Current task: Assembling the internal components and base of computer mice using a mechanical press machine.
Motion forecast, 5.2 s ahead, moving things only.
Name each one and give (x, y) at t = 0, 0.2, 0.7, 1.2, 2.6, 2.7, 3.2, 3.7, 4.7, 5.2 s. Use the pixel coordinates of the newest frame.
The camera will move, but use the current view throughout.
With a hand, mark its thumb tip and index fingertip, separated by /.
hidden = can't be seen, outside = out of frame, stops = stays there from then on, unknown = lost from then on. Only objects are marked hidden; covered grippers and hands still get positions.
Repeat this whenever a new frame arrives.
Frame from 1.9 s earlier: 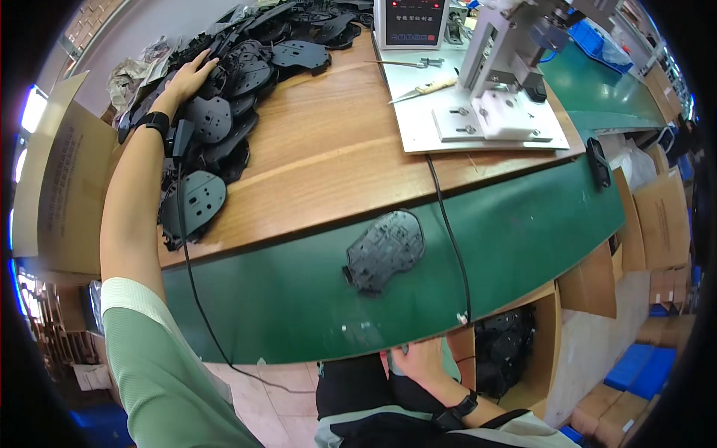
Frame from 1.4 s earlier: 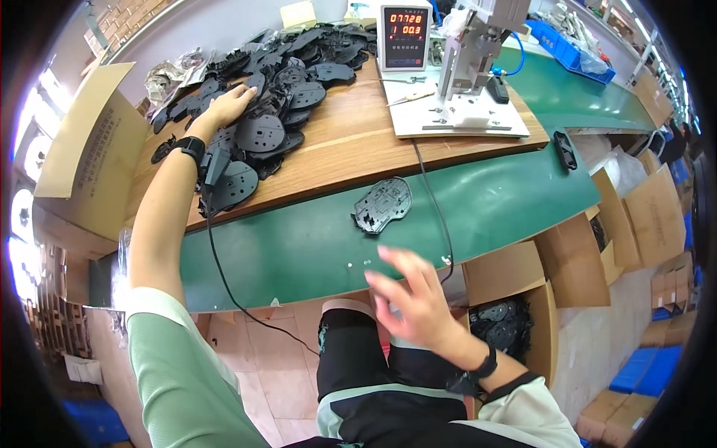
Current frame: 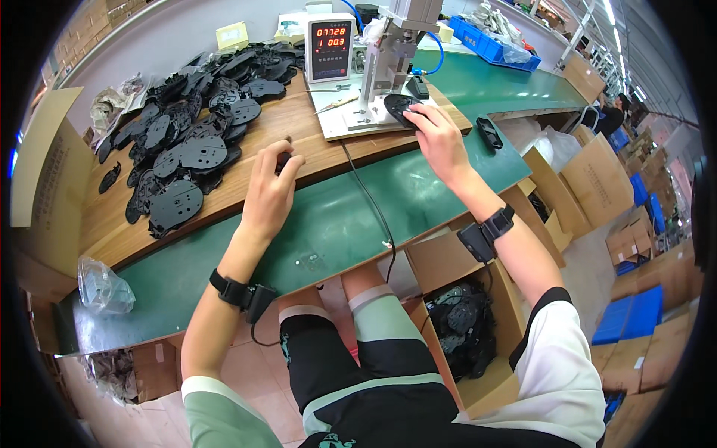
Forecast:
black plastic mouse base: (403, 110) (400, 107) (401, 105) (400, 108) (394, 109) (392, 109) (392, 110) (458, 140) hidden hidden
black plastic mouse base: (282, 158) (284, 162) (278, 164) (285, 167) (276, 155) (274, 154) (280, 158) (362, 128) (389, 108) (397, 111)
left hand: (289, 175)/(297, 160) (284, 180)/(291, 159) (286, 178)/(288, 157) (285, 188)/(295, 156) (272, 170)/(275, 148) (272, 170)/(275, 148) (274, 174)/(278, 150) (348, 153)/(370, 129) (388, 126)/(404, 104) (350, 117)/(357, 84)
right hand: (418, 131)/(406, 115) (413, 125)/(401, 110) (413, 122)/(399, 107) (408, 124)/(397, 107) (404, 126)/(395, 111) (403, 126)/(394, 111) (403, 127)/(394, 115) (461, 158)/(462, 140) (450, 236)/(459, 209) (402, 125)/(398, 109)

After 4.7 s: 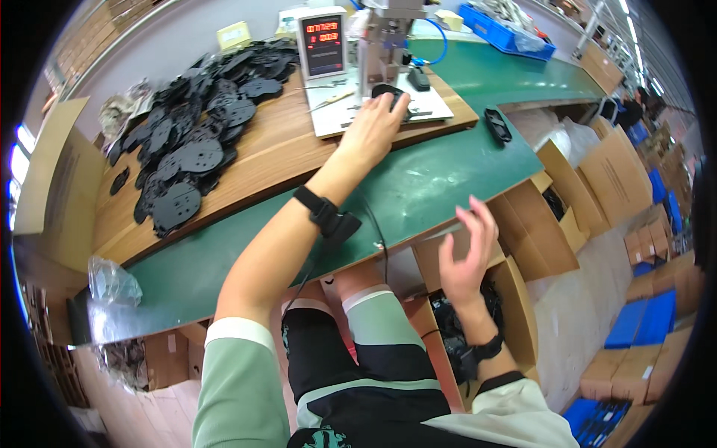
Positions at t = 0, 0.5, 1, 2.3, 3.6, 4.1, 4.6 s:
black plastic mouse base: (390, 101) (399, 103) (393, 102) (485, 201) hidden hidden hidden
black plastic mouse base: (199, 155) (199, 155) (207, 149) (389, 105) stops
left hand: (389, 120)/(405, 96) (347, 112)/(353, 78) (203, 153)/(181, 124) (374, 126)/(392, 108) (394, 113)/(398, 102) (390, 124)/(402, 79) (237, 142)/(215, 126)
right hand: (452, 237)/(461, 209) (405, 118)/(400, 102) (403, 119)/(396, 105) (486, 212)/(488, 199) (455, 237)/(458, 215) (408, 118)/(400, 98) (414, 120)/(402, 101)

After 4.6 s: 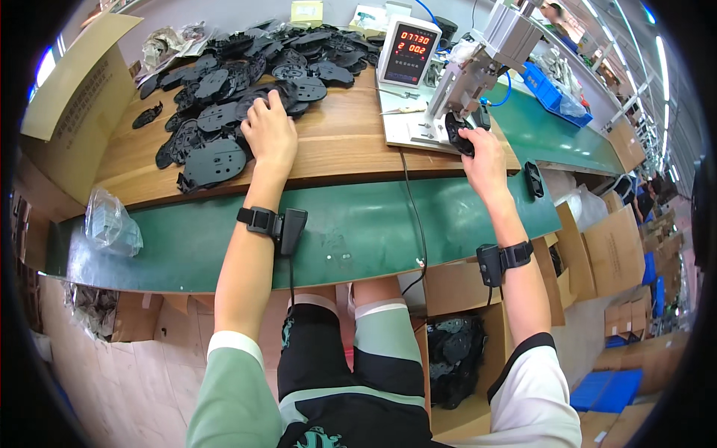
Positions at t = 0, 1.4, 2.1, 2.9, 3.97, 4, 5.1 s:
black plastic mouse base: (459, 133) (452, 130) (492, 308) hidden hidden hidden hidden
black plastic mouse base: (264, 100) (378, 130) (465, 128) (466, 126) (458, 131) (458, 132) (496, 291)
black plastic mouse base: hidden (306, 113) (306, 113) (306, 113) (368, 134) (368, 129) (464, 127)
left hand: (287, 118)/(270, 94) (366, 141)/(374, 120) (449, 146)/(468, 131) (452, 146)/(477, 116) (365, 145)/(373, 124) (362, 141)/(372, 119) (446, 144)/(467, 134)
right hand: (466, 151)/(462, 131) (461, 150)/(456, 131) (488, 320)/(496, 307) (464, 163)/(471, 136) (466, 152)/(461, 136) (465, 151)/(461, 135) (490, 307)/(496, 294)

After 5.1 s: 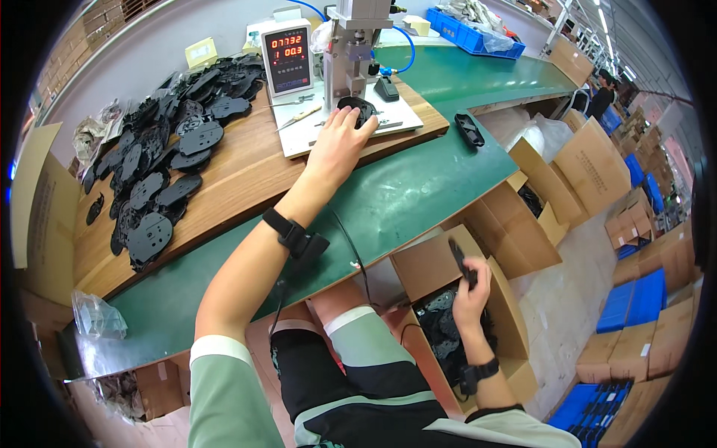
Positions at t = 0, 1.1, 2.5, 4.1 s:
black plastic mouse base: (462, 262) (442, 300) hidden hidden
black plastic mouse base: (357, 112) (357, 114) (351, 118) (472, 294)
black plastic mouse base: (201, 138) (201, 138) (205, 142) (355, 111)
left hand: (353, 134)/(372, 115) (358, 140)/(373, 115) (213, 150)/(201, 145) (357, 136)/(374, 118)
right hand: (465, 278)/(467, 264) (451, 306)/(456, 291) (376, 134)/(366, 117) (472, 307)/(478, 291)

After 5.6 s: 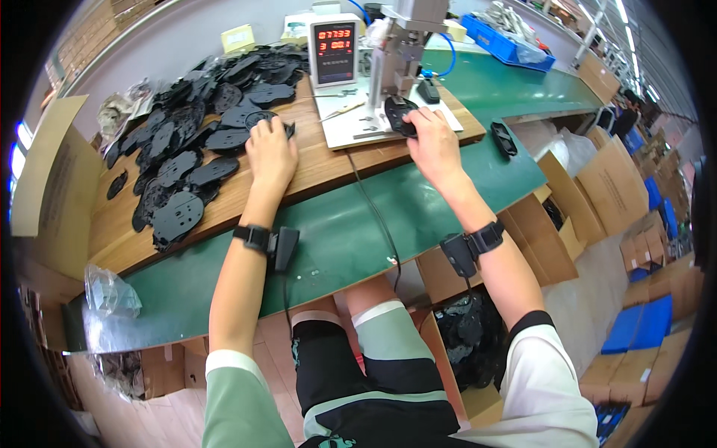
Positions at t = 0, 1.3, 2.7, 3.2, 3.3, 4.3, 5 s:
black plastic mouse base: (401, 116) (437, 136) (497, 292) hidden hidden hidden hidden
black plastic mouse base: (270, 124) (391, 128) (420, 118) (418, 113) (404, 114) (388, 121) (390, 118)
black plastic mouse base: hidden hidden hidden (246, 116) (246, 116) (237, 143) (252, 142)
left hand: (287, 141)/(273, 123) (358, 153)/(380, 133) (388, 123)/(401, 111) (395, 128)/(404, 113) (389, 128)/(397, 112) (247, 143)/(222, 131) (251, 146)/(232, 114)
right hand: (411, 136)/(405, 121) (448, 156)/(448, 137) (485, 315)/(491, 297) (465, 312)/(476, 293) (458, 274)/(468, 248) (417, 136)/(403, 121) (413, 135)/(401, 121)

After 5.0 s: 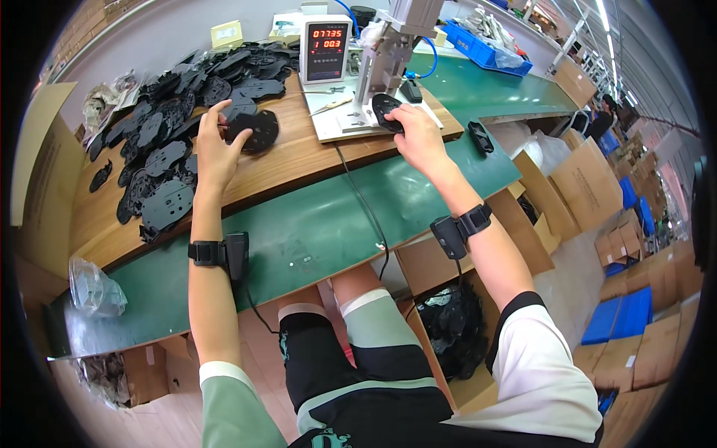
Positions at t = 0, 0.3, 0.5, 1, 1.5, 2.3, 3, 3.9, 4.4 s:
black plastic mouse base: (388, 113) (391, 110) (423, 150) (472, 323) hidden hidden hidden hidden hidden
black plastic mouse base: (251, 130) (274, 130) (295, 124) (399, 114) (398, 110) (389, 115) (389, 111) (420, 108) (474, 299)
black plastic mouse base: hidden hidden (246, 137) (246, 137) (246, 137) (246, 137) (296, 151) (375, 109) (390, 109)
left hand: (248, 136)/(231, 102) (270, 133)/(270, 112) (290, 138)/(294, 111) (386, 130)/(401, 116) (388, 125)/(400, 115) (368, 125)/(378, 87) (308, 172)/(308, 151) (368, 136)/(385, 116) (382, 132)/(398, 116)
right hand: (402, 132)/(391, 119) (403, 128)/(394, 113) (436, 170)/(433, 151) (470, 324)/(471, 315) (456, 330)/(460, 320) (403, 126)/(395, 116) (403, 130)/(395, 118) (426, 126)/(426, 114) (471, 313)/(477, 299)

